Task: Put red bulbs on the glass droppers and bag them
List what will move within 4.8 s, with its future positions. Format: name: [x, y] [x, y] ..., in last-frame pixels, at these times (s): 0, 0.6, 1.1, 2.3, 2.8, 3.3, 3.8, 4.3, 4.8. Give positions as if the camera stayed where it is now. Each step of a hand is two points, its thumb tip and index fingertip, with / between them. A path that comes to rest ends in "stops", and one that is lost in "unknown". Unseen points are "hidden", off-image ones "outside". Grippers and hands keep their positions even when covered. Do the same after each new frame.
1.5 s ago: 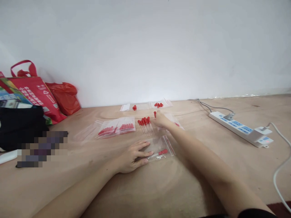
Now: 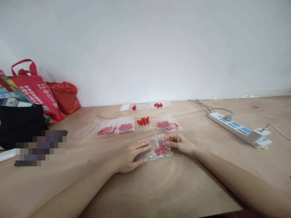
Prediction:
glass dropper with red bulb: [149, 124] [149, 121] [164, 121] [158, 145] hidden hidden hidden hidden hidden
glass dropper with red bulb: hidden hidden [149, 125] [149, 125] [149, 125] [162, 126] [176, 127] [163, 135] [157, 143]
right hand: [165, 145]/[163, 144] [148, 121]/[147, 120] [163, 120]/[162, 115] [161, 142]/[164, 142] [155, 125]/[154, 125] unknown

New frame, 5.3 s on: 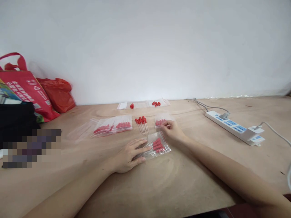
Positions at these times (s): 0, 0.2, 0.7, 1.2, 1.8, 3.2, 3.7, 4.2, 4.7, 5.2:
clear zip bag: [156, 145] [156, 145] [156, 145] [156, 145] [155, 145] [156, 145] [168, 123] [175, 122] [184, 121] [184, 121]
clear zip bag: [81, 130] [81, 130] [81, 130] [81, 130] [81, 130] [81, 130] [81, 130] [84, 127] [110, 115] [150, 148]
glass dropper with red bulb: [144, 124] [144, 124] [148, 121] [175, 126] [161, 133] [154, 142] hidden hidden hidden hidden
glass dropper with red bulb: [146, 125] [146, 125] [146, 125] [146, 125] [146, 125] [146, 125] [146, 125] [146, 125] [146, 125] [155, 121]
left hand: [144, 159]/[152, 148] [144, 159]/[151, 149] [144, 160]/[151, 149] [144, 159]/[151, 148] [144, 159]/[150, 143] [145, 163]/[156, 153] [139, 146]/[145, 136] [87, 129]/[78, 129] [95, 122]/[95, 119] [144, 158]/[147, 145]
right hand: [160, 127]/[160, 129] [151, 125]/[150, 122] [147, 124]/[148, 120] [172, 124]/[179, 119] [163, 129]/[166, 130] [157, 139]/[159, 140] [178, 117]/[178, 121] unknown

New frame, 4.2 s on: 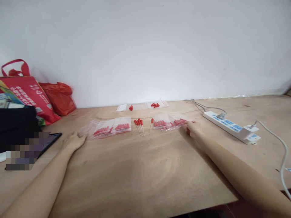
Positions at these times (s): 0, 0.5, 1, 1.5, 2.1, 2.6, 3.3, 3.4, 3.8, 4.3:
clear zip bag: [172, 123] [180, 121] stops
clear zip bag: [85, 130] [109, 117] [149, 149] [149, 147] [149, 147] [149, 147] [149, 146] [148, 146] [149, 145] [151, 145]
glass dropper with red bulb: [151, 125] [151, 125] [157, 122] [162, 119] [168, 130] [169, 129] [157, 141] [155, 142] [154, 145] [152, 147]
left hand: [87, 131]/[79, 132] [95, 124]/[95, 121] [143, 158]/[145, 145] [143, 157]/[145, 145] unknown

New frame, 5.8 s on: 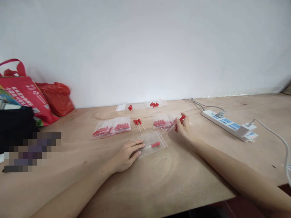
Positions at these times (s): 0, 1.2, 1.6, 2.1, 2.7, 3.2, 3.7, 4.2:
glass dropper with red bulb: [178, 122] [161, 134] [159, 135] [156, 140] [152, 144] hidden hidden hidden
glass dropper with red bulb: [141, 125] [141, 125] [141, 125] [141, 125] [141, 125] [141, 125] [143, 119] [171, 126]
left hand: [140, 152]/[146, 146] [140, 151]/[139, 152] [141, 152]/[145, 143] [141, 152]/[145, 142] [141, 152]/[142, 145] [141, 151]/[138, 150] [141, 154]/[143, 145] [141, 154]/[144, 145]
right hand: [175, 117]/[179, 112] [164, 130]/[168, 129] [163, 132]/[166, 130] [157, 141]/[159, 139] [158, 143]/[157, 142] [156, 125]/[154, 124] [144, 122]/[143, 117] [169, 124]/[176, 116]

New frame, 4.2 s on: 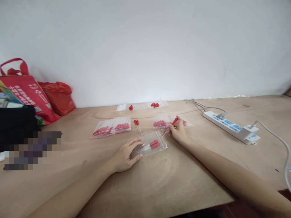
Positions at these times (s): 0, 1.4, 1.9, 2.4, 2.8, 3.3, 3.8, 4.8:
glass dropper with red bulb: [171, 127] [151, 142] hidden hidden hidden hidden hidden hidden
glass dropper with red bulb: [138, 126] [138, 126] [138, 126] [137, 123] [173, 123] [169, 127] [156, 134] hidden
right hand: [169, 125]/[176, 116] [159, 133]/[160, 137] unknown

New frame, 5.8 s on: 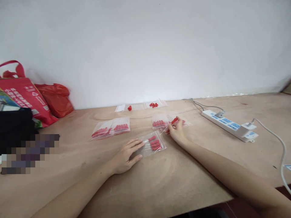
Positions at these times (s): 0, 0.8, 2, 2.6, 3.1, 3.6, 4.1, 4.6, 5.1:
clear zip bag: [151, 144] [151, 143] [151, 143] [151, 144] [149, 143] [145, 141] [139, 130] [141, 127] [142, 127]
glass dropper with red bulb: [170, 125] [165, 127] [151, 139] hidden hidden hidden hidden hidden hidden
right hand: [167, 124]/[175, 116] [164, 126]/[170, 122] [156, 138]/[155, 140] [158, 135]/[156, 134] [163, 138]/[158, 139] [156, 145]/[156, 148] [144, 135]/[145, 135] [151, 133]/[152, 134] [153, 131]/[152, 132]

